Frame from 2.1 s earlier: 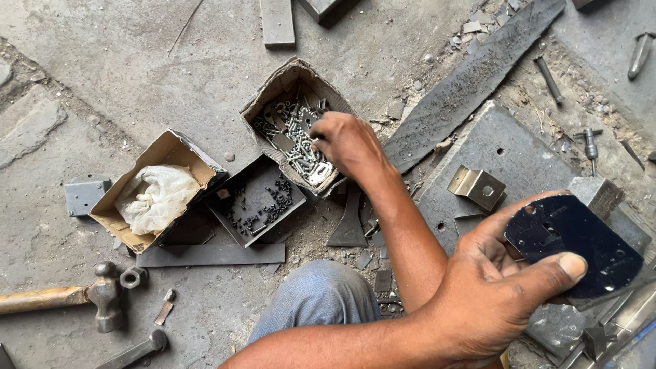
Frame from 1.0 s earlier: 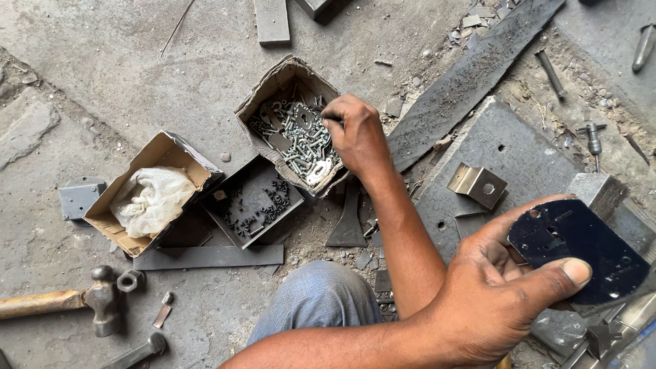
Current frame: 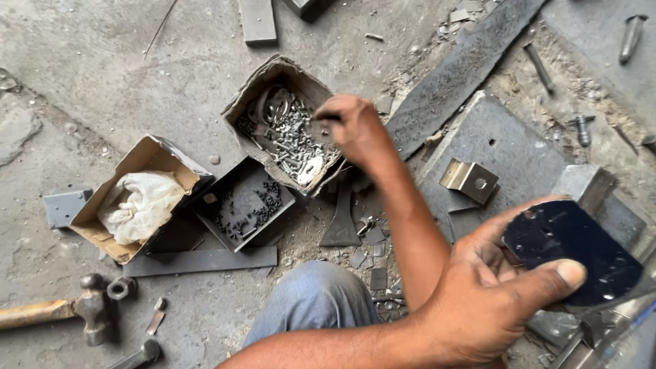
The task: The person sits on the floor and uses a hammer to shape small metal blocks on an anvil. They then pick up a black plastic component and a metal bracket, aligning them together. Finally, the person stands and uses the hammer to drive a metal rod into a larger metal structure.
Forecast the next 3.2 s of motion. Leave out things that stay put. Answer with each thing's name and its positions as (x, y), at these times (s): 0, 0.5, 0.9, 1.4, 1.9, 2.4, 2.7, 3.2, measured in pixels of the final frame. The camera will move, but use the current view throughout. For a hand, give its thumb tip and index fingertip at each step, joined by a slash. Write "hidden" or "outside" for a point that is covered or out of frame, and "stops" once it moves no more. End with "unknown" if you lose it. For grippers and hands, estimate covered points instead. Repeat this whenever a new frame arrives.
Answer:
black plate with metal bracket: (572, 252) (575, 249) (575, 250) (572, 248) (574, 249) (560, 244) (554, 243) (548, 262)
left hand: (569, 267)/(560, 212) (568, 265)/(561, 217) (565, 264)/(562, 208) (567, 264)/(558, 214) (568, 265)/(561, 214) (564, 260)/(550, 204) (562, 262)/(537, 201) (564, 273)/(546, 226)
right hand: (327, 116)/(316, 121) (326, 118)/(319, 123) (309, 141)/(309, 142) (326, 113)/(322, 130) (301, 129)/(304, 133) (308, 129)/(308, 135) (428, 160)/(417, 154) (547, 299)/(534, 294)

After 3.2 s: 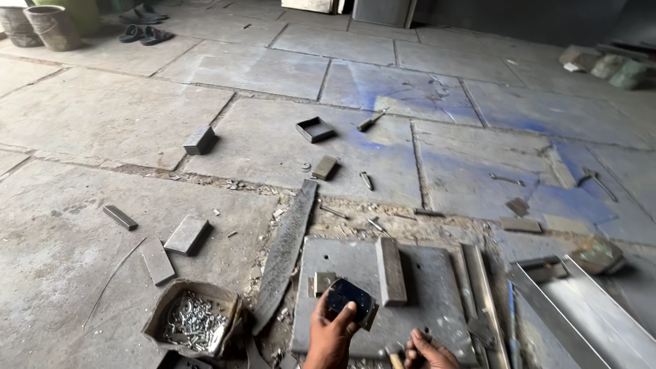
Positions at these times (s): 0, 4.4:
right hand: (416, 334)/(411, 337) outside

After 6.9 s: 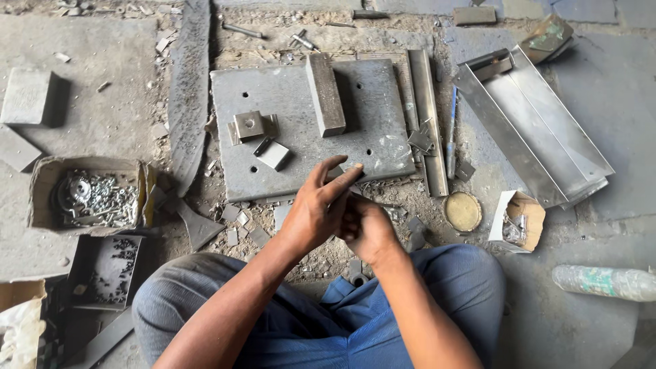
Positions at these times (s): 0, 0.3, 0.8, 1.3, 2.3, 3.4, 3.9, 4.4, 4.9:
black plate with metal bracket: (337, 182) (339, 181) (341, 180) (332, 175) (319, 171) (301, 171) (308, 175) stops
left hand: (345, 194)/(359, 169) (343, 199)/(359, 172) (340, 197)/(355, 172) (339, 200)/(354, 172) (326, 178)/(332, 148) (298, 168)/(297, 156) (300, 168)/(303, 160) stops
right hand: (350, 200)/(343, 202) (356, 202)/(351, 193) (359, 187)/(354, 193) (358, 185)/(350, 192) (341, 182)/(336, 187) (328, 141)/(333, 152) (330, 149)/(333, 162) (333, 152)/(333, 162) (334, 159)/(331, 162)

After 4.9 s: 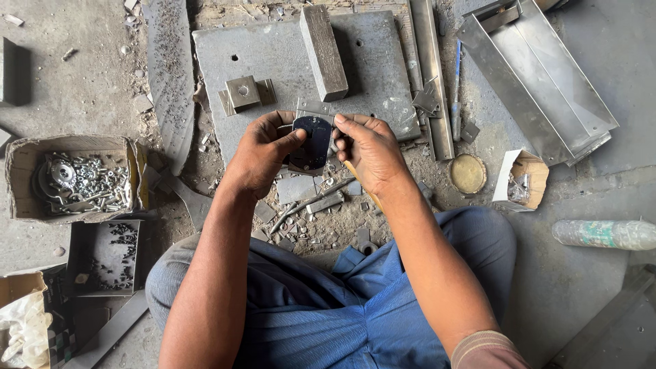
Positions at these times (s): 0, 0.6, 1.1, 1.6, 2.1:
right hand: (339, 119)/(336, 123) (338, 124)/(336, 125) (335, 123)/(332, 127) (364, 115)/(354, 118) (360, 122)/(353, 117)

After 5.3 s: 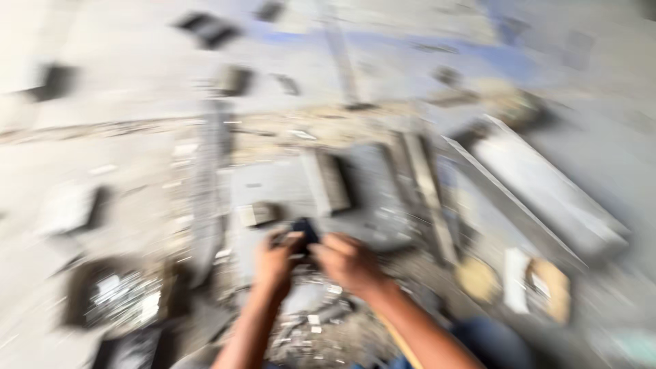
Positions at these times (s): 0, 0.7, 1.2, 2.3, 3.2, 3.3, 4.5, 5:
black plate with metal bracket: (303, 234) (304, 236) (306, 236) (303, 232) (300, 233) (302, 233) (308, 213) (306, 212)
left hand: (294, 238)/(292, 231) (297, 232)/(292, 228) (298, 232)/(294, 227) (296, 229)/(289, 225) (293, 230)/(284, 226) (293, 230)/(285, 226) (302, 212)/(294, 211) (297, 210)/(293, 207)
right hand: (320, 256)/(319, 254) (324, 257)/(319, 246) (320, 257)/(318, 250) (318, 255)/(316, 248) (316, 253)/(316, 244) (317, 253)/(319, 243) (327, 225)/(319, 224) (324, 225)/(322, 216)

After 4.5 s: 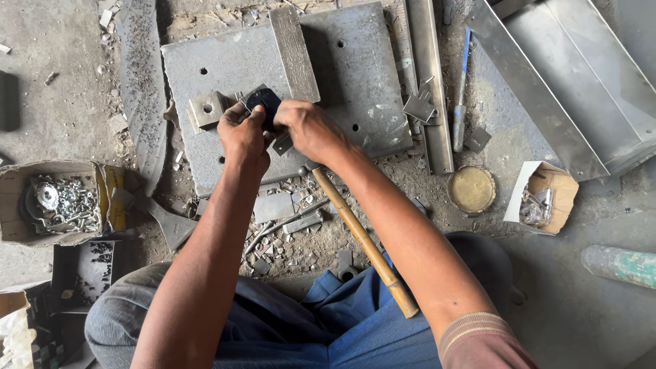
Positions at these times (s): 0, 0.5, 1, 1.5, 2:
small hammer with long wooden handle: (361, 238) (361, 238) (361, 238) (364, 254) hidden
left hand: (260, 105)/(252, 103) (253, 102)/(250, 98) (245, 106)/(240, 102) (129, 141)/(131, 135) (313, 284)/(305, 269)
right hand: (289, 123)/(278, 122) (283, 123)/(280, 111) (306, 131)/(301, 115) (335, 205)/(347, 196) unknown

